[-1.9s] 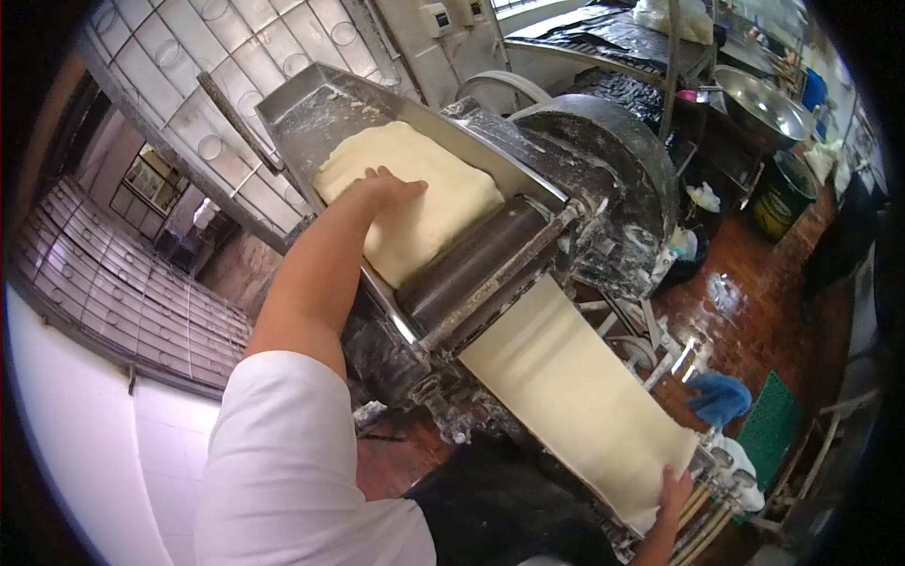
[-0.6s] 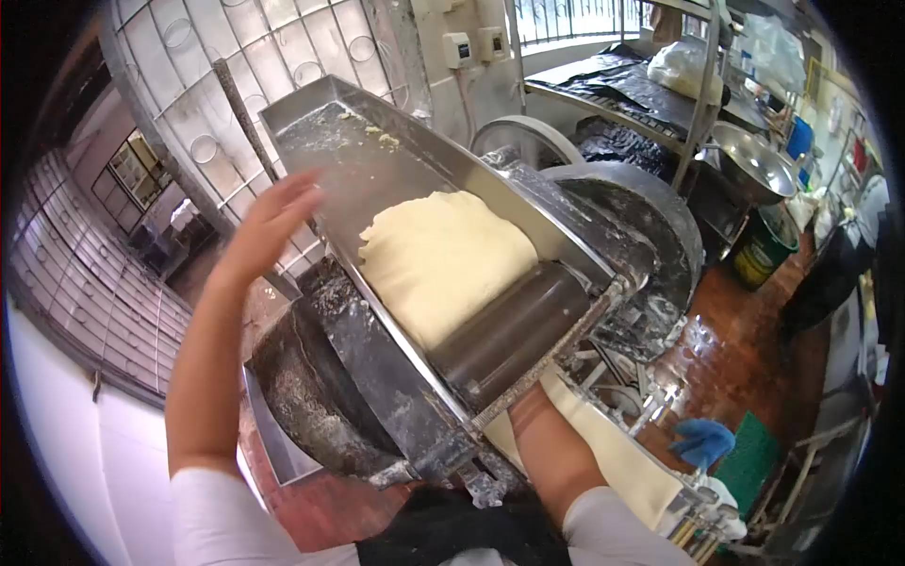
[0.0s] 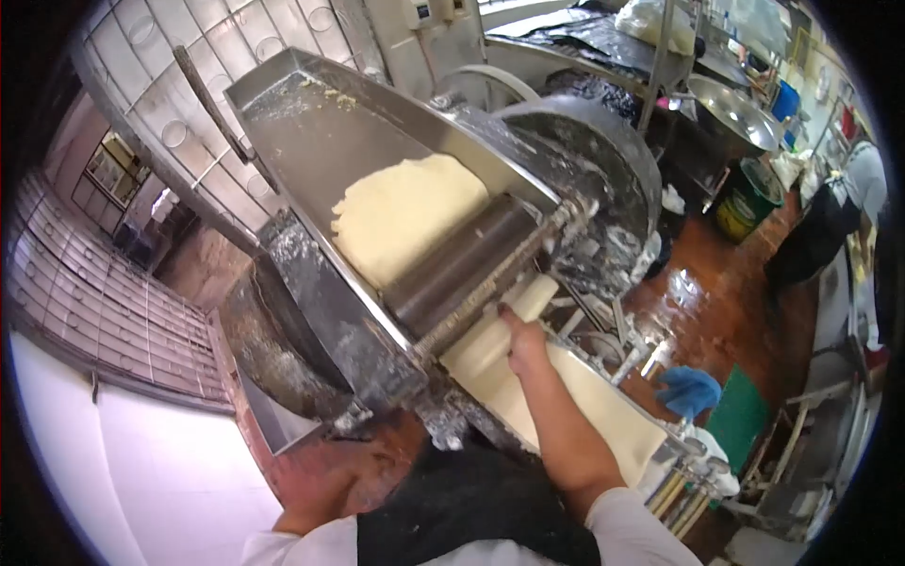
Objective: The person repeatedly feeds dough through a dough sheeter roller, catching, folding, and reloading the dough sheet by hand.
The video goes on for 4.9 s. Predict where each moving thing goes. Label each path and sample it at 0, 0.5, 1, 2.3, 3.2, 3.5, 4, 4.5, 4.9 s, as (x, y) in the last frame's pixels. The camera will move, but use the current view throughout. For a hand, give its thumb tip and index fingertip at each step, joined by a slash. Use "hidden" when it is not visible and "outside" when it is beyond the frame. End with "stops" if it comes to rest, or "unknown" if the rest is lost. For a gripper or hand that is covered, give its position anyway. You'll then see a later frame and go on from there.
long flat dough sheet: (594, 413) (594, 413) (594, 413) (594, 413) (637, 455) (633, 454) (637, 453) (718, 494) (699, 495)
thick smooth dough sheet: (413, 224) (533, 356) (547, 376) (559, 385) (579, 423) (575, 422) (582, 425) (672, 481) (667, 494)
left hand: (366, 449)/(366, 446) (441, 436)/(438, 432) (475, 379)/(469, 376) (551, 393)/(549, 372) (524, 387)/(515, 393) (516, 396)/(514, 398) (542, 429)/(533, 428) (624, 501)/(621, 479) (610, 521)/(632, 497)
right hand: (504, 307)/(504, 303) (565, 359)/(562, 356) (615, 412)/(612, 410) (604, 429)/(603, 429) (634, 462)/(624, 467) (624, 465)/(622, 465) (623, 467)/(618, 464) (708, 521)/(710, 498) (686, 507)/(706, 503)

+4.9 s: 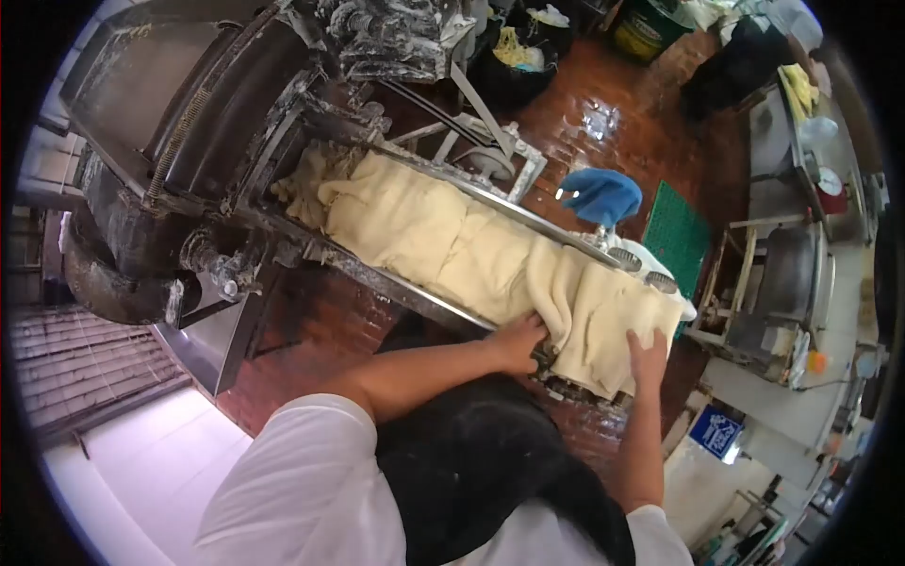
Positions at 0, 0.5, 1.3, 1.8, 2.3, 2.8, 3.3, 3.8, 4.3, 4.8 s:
thick smooth dough sheet: (597, 320) (610, 317) (616, 310) stops
ragged dough sheet: (410, 226) (410, 226) (405, 208) (378, 195) (394, 196) (473, 258) (463, 246) (468, 231) (385, 245) hidden
left hand: (533, 363)/(552, 328) (502, 283)/(482, 235) (402, 218)/(394, 203) (375, 214)/(370, 197) (429, 233)/(418, 210) (461, 235)/(442, 214) (437, 230)/(428, 217) (468, 238)/(454, 214) (373, 138)/(340, 45) unknown
right hand: (631, 335)/(656, 329) (553, 308)/(564, 291) (558, 305)/(563, 296) (491, 264)/(506, 252) (432, 202)/(426, 206) (530, 260)/(517, 264) (506, 271)/(510, 272) (533, 204)/(492, 198) (585, 49)/(452, 9) unknown

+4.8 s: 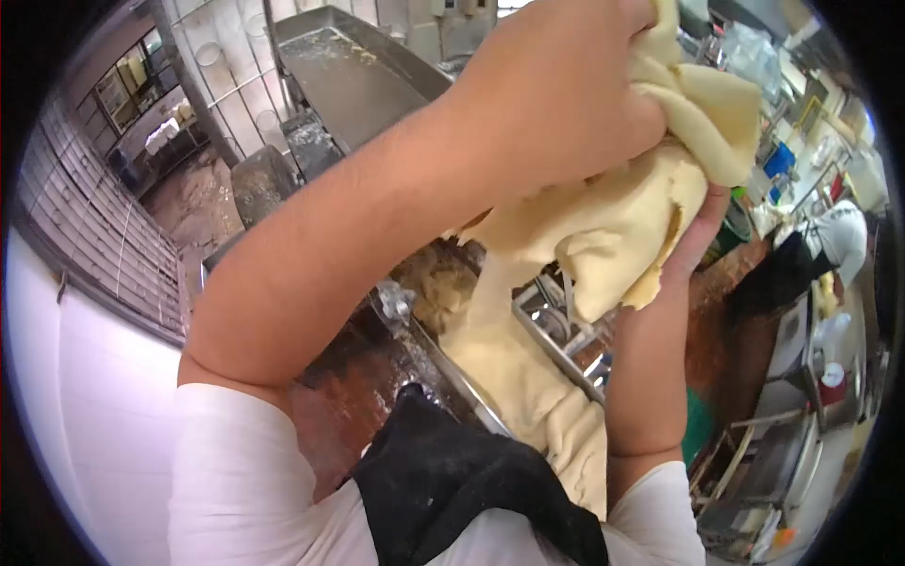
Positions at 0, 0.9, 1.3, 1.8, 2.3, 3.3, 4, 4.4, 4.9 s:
ragged dough sheet: (622, 205) (373, 81) (368, 93) (372, 110) (390, 132) (394, 135) (407, 140) (480, 270) (504, 300)
left hand: (655, 97)/(642, 44) (345, 49)/(344, 39) (337, 76)/(332, 70) (356, 82)/(356, 88) (379, 70)/(369, 88) (400, 96)/(396, 107) (395, 100)/(384, 100) (396, 126)/(388, 124) (445, 371)/(444, 379)
right hand: (731, 162)/(671, 94) (390, 75)/(393, 87) (383, 93)/(388, 113) (373, 130)/(378, 127) (542, 197)/(537, 202) (428, 207)/(415, 203) (477, 254)/(471, 255) (512, 291)/(507, 287) (577, 332)/(570, 324)

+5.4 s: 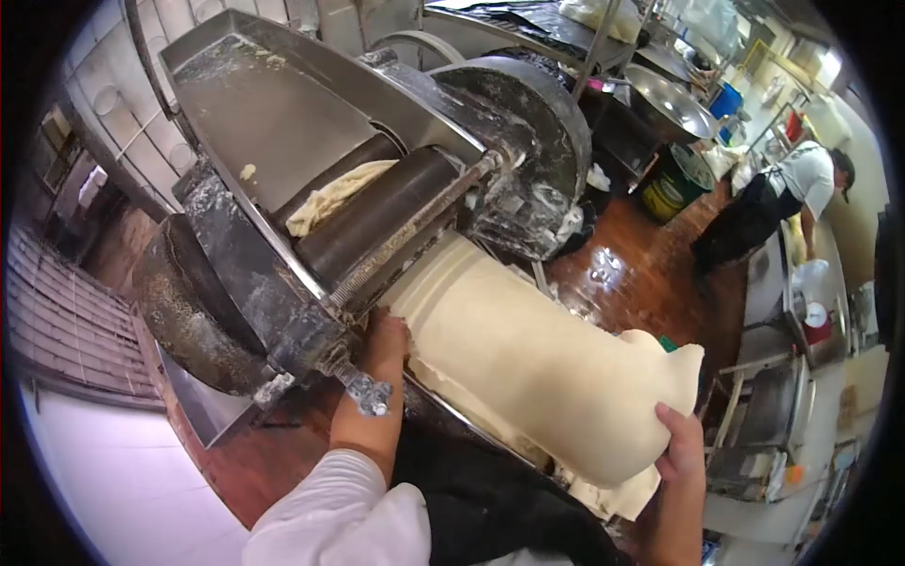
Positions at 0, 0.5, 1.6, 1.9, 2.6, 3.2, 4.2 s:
ragged dough sheet: (537, 361) (504, 344) (535, 378) (526, 286) (293, 78) (296, 124) (295, 144)
left hand: (413, 294)/(418, 297) (458, 318)/(460, 313) (591, 373)/(597, 355) (598, 269)/(601, 233) (262, 89)/(268, 88) (266, 116)/(271, 112) (282, 114)/(293, 101)
right hand: (665, 407)/(655, 385) (578, 345)/(561, 331) (731, 321)/(681, 280) (740, 357)/(731, 345) (645, 353)/(635, 344) (523, 310)/(508, 310) (388, 229)/(366, 227)

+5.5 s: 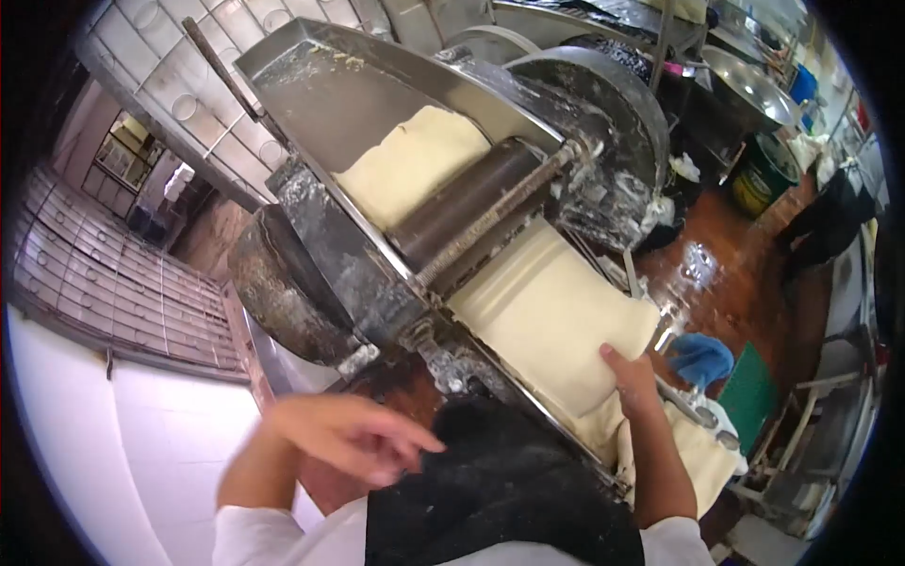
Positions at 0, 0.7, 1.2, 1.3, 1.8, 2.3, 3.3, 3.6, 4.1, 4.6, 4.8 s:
ragged dough sheet: (549, 318) (579, 350) (556, 346) (550, 344) (629, 417) (683, 465) stops
left hand: (387, 483)/(430, 451) (483, 298)/(490, 298) (521, 330)/(523, 329) (523, 333)/(522, 331) (654, 446)/(661, 430) (556, 381)/(553, 341) (531, 359)/(533, 348) (532, 364)/(536, 356) (568, 402)/(572, 392) (521, 327)/(511, 338) (535, 334)/(525, 336)
right hand: (606, 349)/(607, 336) (671, 427)/(675, 413) (626, 394)/(617, 389) (613, 379)/(597, 378) (669, 427)/(658, 414) (722, 463)/(733, 460) (578, 386)/(589, 387) (568, 369)/(571, 361) (615, 418)/(620, 410) (573, 367)/(572, 362) (573, 350)/(565, 351)

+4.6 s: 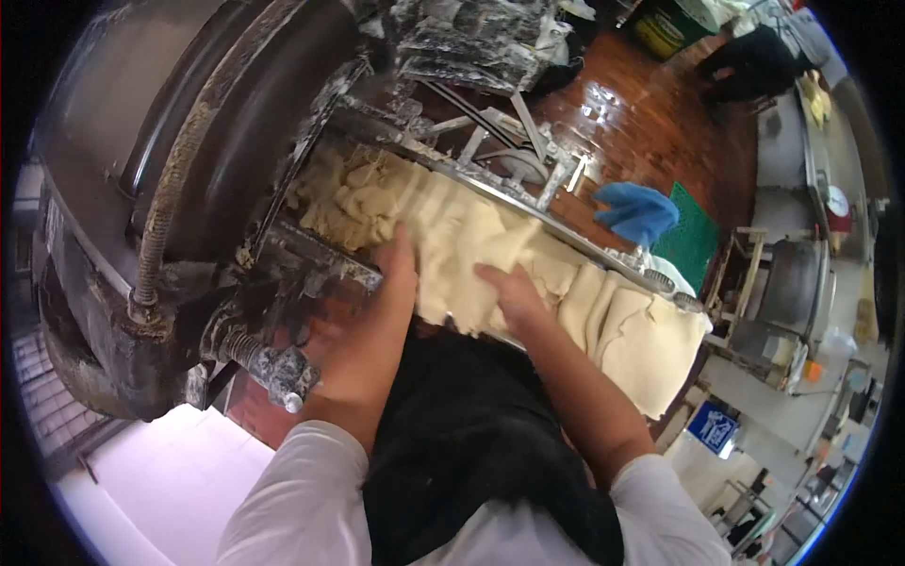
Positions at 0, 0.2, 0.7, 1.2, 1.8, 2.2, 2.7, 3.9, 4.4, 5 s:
bunch of dough scraps: (464, 266) (467, 251) (452, 243) (513, 273) (588, 340) outside hidden (98, 74) (118, 96) (168, 83)
left hand: (400, 222)/(395, 237) (420, 227)/(410, 230) (423, 231)/(412, 233) (497, 258)/(494, 249) (562, 307)/(561, 293) (653, 349)/(653, 315) unknown
right hand: (479, 267)/(476, 257) (473, 242)/(464, 242) (463, 233)/(450, 239) (538, 283)/(522, 276) (606, 340)/(591, 315) (694, 398)/(670, 349) unknown

